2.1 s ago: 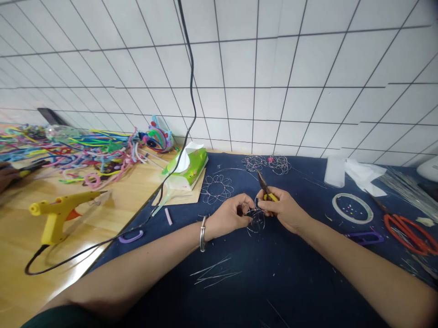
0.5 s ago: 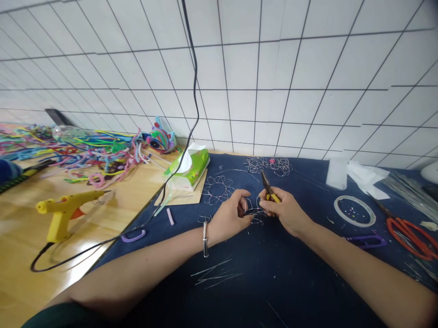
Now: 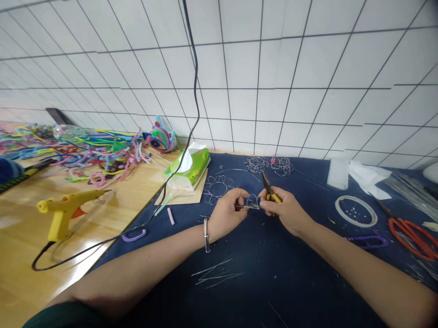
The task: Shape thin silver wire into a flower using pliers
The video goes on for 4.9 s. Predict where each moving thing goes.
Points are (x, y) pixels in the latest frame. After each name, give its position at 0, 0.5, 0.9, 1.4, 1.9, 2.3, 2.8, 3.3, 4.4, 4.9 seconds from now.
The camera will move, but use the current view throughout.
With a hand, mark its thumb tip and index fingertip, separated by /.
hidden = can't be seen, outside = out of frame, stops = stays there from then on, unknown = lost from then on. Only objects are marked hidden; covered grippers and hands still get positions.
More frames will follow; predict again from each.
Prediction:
yellow-handled pliers: (269, 191) (271, 189) (273, 186) (274, 187) (281, 200) (280, 206) (271, 196) (274, 196) (282, 196) (277, 199)
silver wire flower: (252, 204) (253, 205) (256, 202) (256, 203) (259, 217) (255, 225) (251, 214) (254, 212) (257, 213) (252, 218)
left hand: (246, 209)/(249, 199) (252, 208)/(250, 202) (252, 208)/(249, 202) (251, 210)/(250, 204) (256, 225)/(253, 215) (254, 227)/(249, 212) (248, 211)/(246, 204) (248, 215)/(249, 200) (255, 230)/(251, 216) (248, 219)/(244, 213)
right hand: (263, 203)/(262, 198) (265, 201)/(264, 197) (267, 197)/(266, 192) (268, 198)/(268, 192) (273, 215)/(272, 204) (270, 221)/(270, 211) (265, 206)/(265, 200) (267, 205)/(267, 200) (273, 204)/(274, 200) (268, 210)/(268, 204)

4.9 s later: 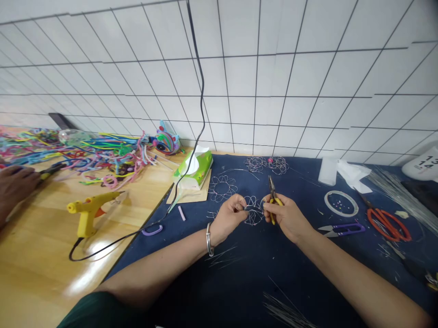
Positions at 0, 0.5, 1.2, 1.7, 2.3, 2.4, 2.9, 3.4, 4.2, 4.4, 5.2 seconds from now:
yellow-handled pliers: (273, 196) (271, 197) (269, 201) (270, 199) (276, 192) (276, 192) (272, 195) (268, 198) (264, 200) stops
silver wire flower: (253, 211) (251, 210) (251, 213) (251, 214) (258, 214) (258, 214) (256, 217) (254, 225) (254, 232) stops
left hand: (250, 212)/(247, 208) (247, 212)/(246, 206) (245, 217)/(247, 209) (248, 215)/(252, 219) (256, 220)/(256, 215) (255, 222)/(255, 215) (255, 217)/(254, 199) (259, 217)/(258, 214) (259, 215)/(256, 216) (258, 216)/(254, 218) (258, 221)/(255, 220)
right hand: (266, 205)/(266, 200) (265, 206)/(265, 202) (262, 210)/(262, 206) (264, 208)/(264, 204) (270, 202)/(269, 197) (270, 202)/(269, 197) (267, 206)/(265, 201) (263, 210)/(261, 205) (260, 210)/(258, 210) (260, 210)/(259, 210) (261, 213)/(259, 213)

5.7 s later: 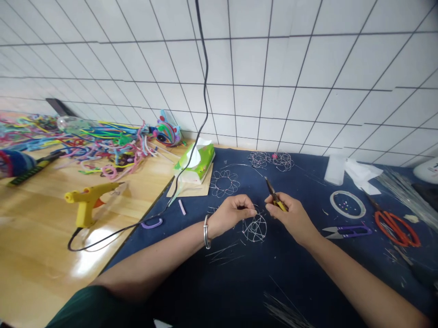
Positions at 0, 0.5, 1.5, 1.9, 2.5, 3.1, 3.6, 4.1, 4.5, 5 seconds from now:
yellow-handled pliers: (275, 198) (267, 202) (269, 207) stops
left hand: (257, 213)/(253, 213) (253, 205)/(250, 207) (251, 208)/(250, 209) (251, 209)/(249, 211) (252, 210)/(250, 212) (253, 213)/(251, 213) stops
right hand: (269, 206)/(268, 203) (261, 212)/(262, 206) (262, 219)/(261, 208) (262, 220)/(259, 207) (262, 221)/(259, 208) (262, 221)/(259, 209) (261, 221)/(260, 207) (263, 219)/(260, 208) stops

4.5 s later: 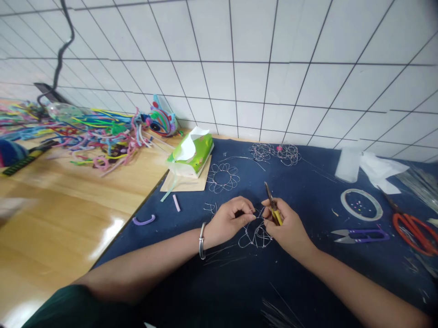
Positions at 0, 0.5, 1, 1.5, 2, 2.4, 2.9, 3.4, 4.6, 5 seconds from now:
yellow-handled pliers: (274, 206) (274, 206) (275, 206) (275, 206) (276, 207) (274, 207) (272, 207) (282, 202) stops
right hand: (267, 221)/(264, 205) (267, 221)/(264, 206) (269, 220)/(266, 206) (271, 222)/(266, 207) (271, 221)/(266, 208) (269, 221)/(265, 209) (269, 221)/(263, 206) (278, 210)/(276, 199) (268, 219)/(266, 219) (271, 218)/(265, 220)

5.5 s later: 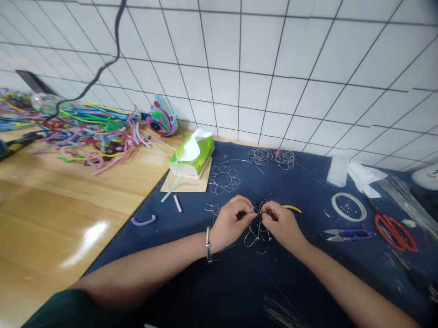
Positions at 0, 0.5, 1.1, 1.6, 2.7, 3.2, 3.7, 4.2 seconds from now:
left hand: (255, 214)/(253, 217) (255, 213)/(256, 216) (256, 217)/(257, 219) (258, 220)/(260, 222) (255, 229)/(258, 231) (257, 216)/(257, 220) (256, 218)/(264, 214) (255, 215)/(256, 217)

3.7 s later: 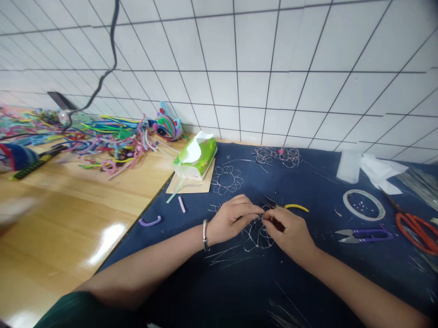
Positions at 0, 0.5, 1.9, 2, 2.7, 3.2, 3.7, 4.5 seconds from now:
left hand: (257, 216)/(265, 212) (255, 213)/(257, 216) (253, 215)/(257, 217) (253, 212)/(255, 216) (254, 216)/(256, 217) (254, 216)/(256, 217) (255, 218)/(258, 219) (253, 213)/(255, 217)

